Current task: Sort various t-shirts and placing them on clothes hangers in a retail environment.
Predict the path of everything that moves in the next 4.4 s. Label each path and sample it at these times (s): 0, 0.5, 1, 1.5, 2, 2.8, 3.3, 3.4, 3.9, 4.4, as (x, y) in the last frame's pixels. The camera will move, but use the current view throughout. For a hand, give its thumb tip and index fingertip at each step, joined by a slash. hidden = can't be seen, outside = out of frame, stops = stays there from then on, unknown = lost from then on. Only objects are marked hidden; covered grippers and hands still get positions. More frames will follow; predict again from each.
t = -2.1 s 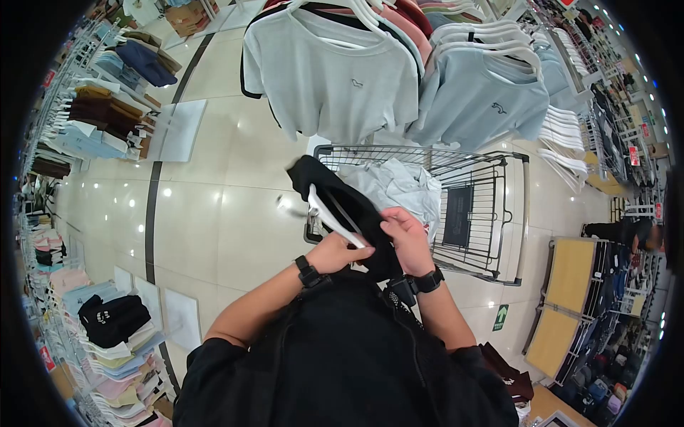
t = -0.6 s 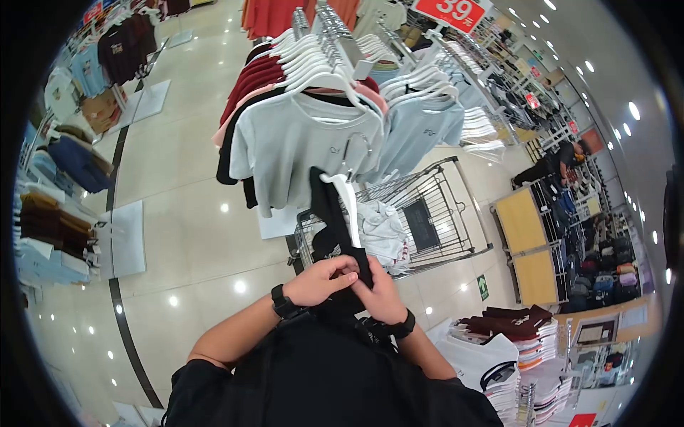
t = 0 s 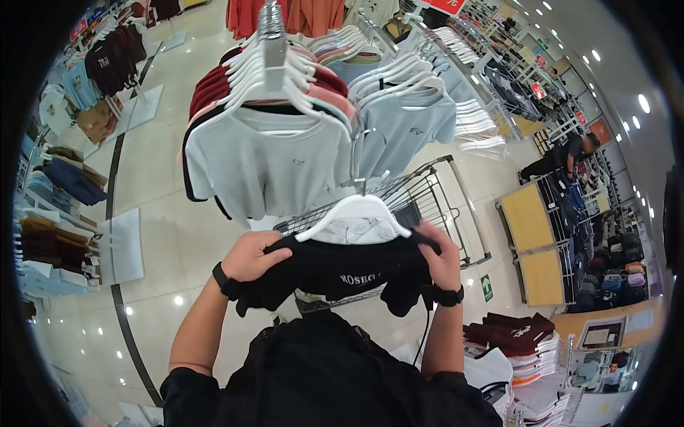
black printed t-shirt: (342, 272) (418, 149) (410, 143) (384, 146) (386, 151) (375, 161) (370, 157) (367, 162) (374, 163) (389, 148)
white clothes hanger: (358, 207) (446, 88) (430, 83) (424, 83) (422, 89) (428, 100) stops
gray t-shirt with red lettering: (358, 226) (358, 226) (358, 226) (358, 226) (358, 226) (358, 226) (358, 226) (358, 226) (358, 226) (347, 241)
left hand: (291, 251)/(278, 248) (407, 107)/(385, 105) (387, 101)/(380, 88) (316, 240)/(312, 240) (325, 261)/(319, 261) (318, 277)/(313, 276) (307, 307)/(303, 309) (308, 305)/(303, 307) (306, 296)/(301, 298) (278, 295)/(275, 296)
right hand: (423, 244)/(419, 226) (449, 228)/(445, 224) (427, 229)/(425, 225) (435, 96)/(443, 88) (437, 96)/(440, 98) (388, 166)/(384, 177) (393, 108)/(383, 108) (370, 134)/(368, 134) (355, 177)/(356, 165) (349, 267)/(357, 263)

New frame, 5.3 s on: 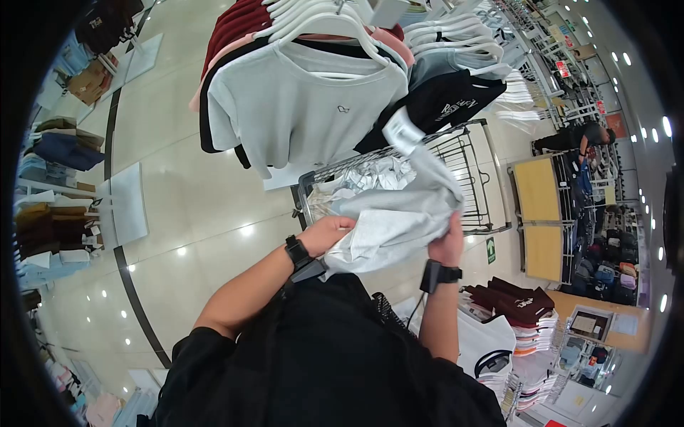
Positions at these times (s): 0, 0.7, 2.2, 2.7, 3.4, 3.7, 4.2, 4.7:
gray t-shirt with red lettering: (393, 219) (375, 196) (362, 228) (352, 229) (345, 237) (331, 236) (356, 244) (303, 253)
white clothes hanger: hidden hidden hidden (373, 193) (365, 199) (409, 192) (398, 255) (362, 285)
left hand: (352, 231)/(361, 220) (404, 186)/(398, 162) (310, 222)/(302, 213) (358, 234)/(355, 238) (339, 242)/(332, 242) (314, 222)/(306, 220) (370, 248)/(363, 247) (308, 303)/(311, 299)
right hand: (464, 209)/(455, 197) (414, 197)/(402, 196) (438, 235)/(436, 229) (374, 205)/(367, 207) (377, 210)/(379, 207) (438, 221)/(437, 211) (423, 274)/(423, 263) (397, 306)/(399, 296)

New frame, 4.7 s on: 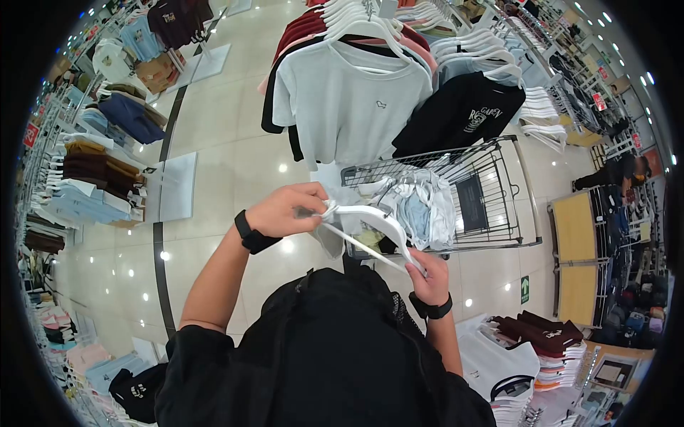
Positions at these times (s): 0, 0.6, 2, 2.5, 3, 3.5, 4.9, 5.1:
gray t-shirt with red lettering: (329, 208) (291, 274) (363, 213) (449, 152) (522, 140) (563, 114) (464, 118) (450, 124)
white clothes hanger: (372, 219) (419, 214) (391, 198) (439, 176) (464, 186) (514, 113) (507, 80) (507, 80)
left hand: (318, 218)/(322, 215) (320, 230)/(319, 232) (349, 221)/(343, 220) (419, 239)/(434, 230) (422, 170)/(426, 165) (486, 112)/(484, 109) (369, 222)/(365, 222) (369, 229)/(364, 230)
right hand: (407, 261)/(409, 248) (366, 240)/(373, 235) (417, 226)/(419, 227) (443, 212)/(443, 206) (490, 198)/(484, 192) (541, 175)/(542, 171) (472, 103)/(458, 103) (454, 94)/(446, 93)

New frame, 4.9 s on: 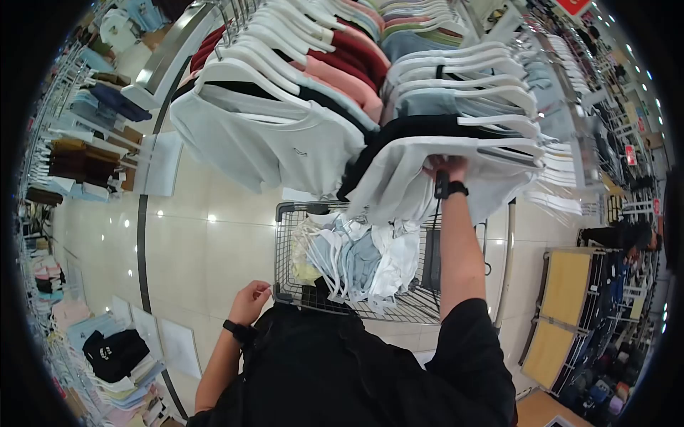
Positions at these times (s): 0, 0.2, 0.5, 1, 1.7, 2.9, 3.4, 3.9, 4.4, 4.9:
gray t-shirt with red lettering: (427, 179) (423, 169) (451, 165) (440, 179) stops
white t-shirt with gray print: (398, 256) (398, 256) (398, 256) (398, 256) (398, 256) (398, 244) (396, 256) (315, 281) (286, 283) (333, 253)
white clothes hanger: (337, 246) (337, 246) (337, 246) (337, 246) (336, 240) (266, 249) (264, 247) (247, 246) (257, 251) (273, 241)
left hand: (267, 290)/(267, 286) (270, 293)/(268, 290) (272, 292)/(271, 290) (278, 294)/(275, 291) (261, 289)/(261, 283) (245, 293)/(249, 305) (239, 292)/(243, 303) (218, 279)/(219, 287) (247, 286)/(249, 290) (262, 278)/(265, 289)
right hand: (462, 147)/(445, 141) (449, 123)/(440, 119) (429, 154)/(429, 150) (337, 265)/(343, 266) (346, 272)/(346, 279) (385, 260)/(390, 255) (407, 258)/(407, 253) (280, 302)/(275, 304) (223, 314)/(220, 315) (331, 270)/(342, 264)

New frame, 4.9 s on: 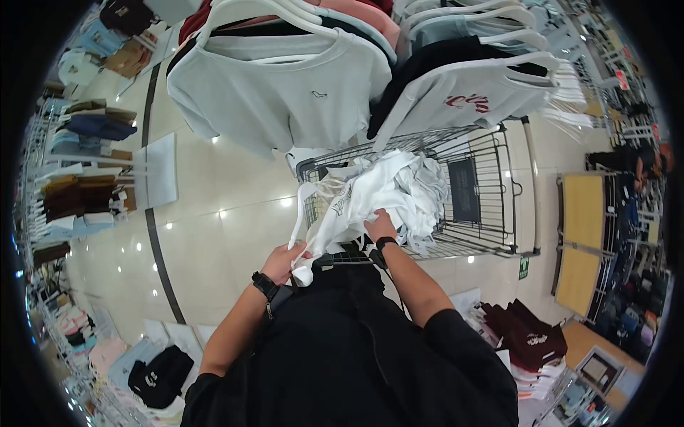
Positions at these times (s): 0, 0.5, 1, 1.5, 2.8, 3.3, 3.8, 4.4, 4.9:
white t-shirt with gray print: (369, 197) (354, 209) (363, 220) (328, 280) (441, 251) (414, 268) (331, 333) (235, 349) (417, 286)
white clothes hanger: (306, 197) (306, 213) (334, 206) (289, 280) (457, 228) (430, 235) (325, 294) (213, 308) (524, 254)
left hand: (302, 241)/(307, 252) (285, 256)/(286, 254) (272, 272)/(286, 272) (233, 289)/(223, 271) (371, 229)/(364, 218) (311, 241)/(307, 253) (289, 294)/(279, 285) (292, 337)/(308, 329) (315, 282)/(323, 273)
right hand: (366, 220)/(375, 212) (374, 189)/(378, 189) (406, 182)/(410, 178) (377, 264)/(372, 249) (494, 226)/(484, 227) (473, 224)/(476, 218) (404, 258)/(411, 247) (297, 338)/(292, 316) (511, 261)/(514, 247)

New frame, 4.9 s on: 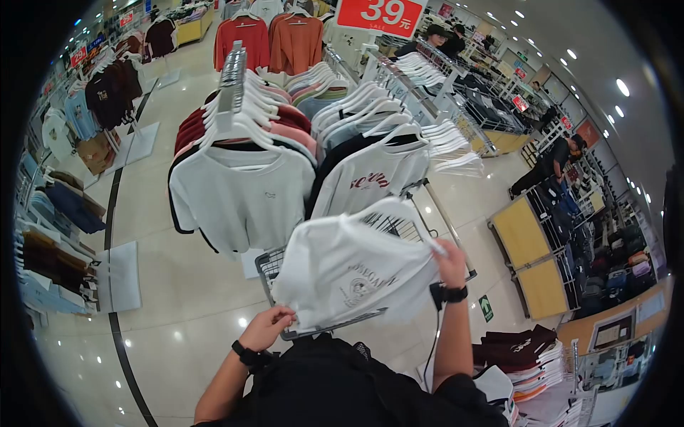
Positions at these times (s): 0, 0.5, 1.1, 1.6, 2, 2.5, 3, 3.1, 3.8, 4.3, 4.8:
white t-shirt with gray print: (358, 272) (399, 192) (392, 178) (372, 162) (370, 176) stops
white clothes hanger: (393, 208) (418, 141) (394, 132) stops
white clothes hanger: hidden (313, 273) (313, 273) (313, 273) (313, 273) (313, 273) (307, 278) (304, 279) (303, 284) (277, 295) (258, 295)
left hand: (291, 313)/(295, 308) (331, 298)/(330, 295) (332, 291)/(328, 289) (312, 320)/(308, 320) (315, 314)/(310, 313) (315, 318)/(311, 317) (286, 346)/(282, 345) (275, 354)/(272, 352) (244, 345)/(233, 332) (265, 331)/(264, 340) (257, 333)/(260, 345)
right hand: (427, 256)/(424, 247) (449, 171)/(446, 165) (396, 187)/(394, 188) (353, 145)/(347, 144) (351, 199)/(353, 197) (327, 300)/(336, 289) (309, 311)/(318, 306) (312, 308)/(317, 305) (344, 307)/(344, 306) (352, 280)/(353, 277) (355, 267)/(360, 260)

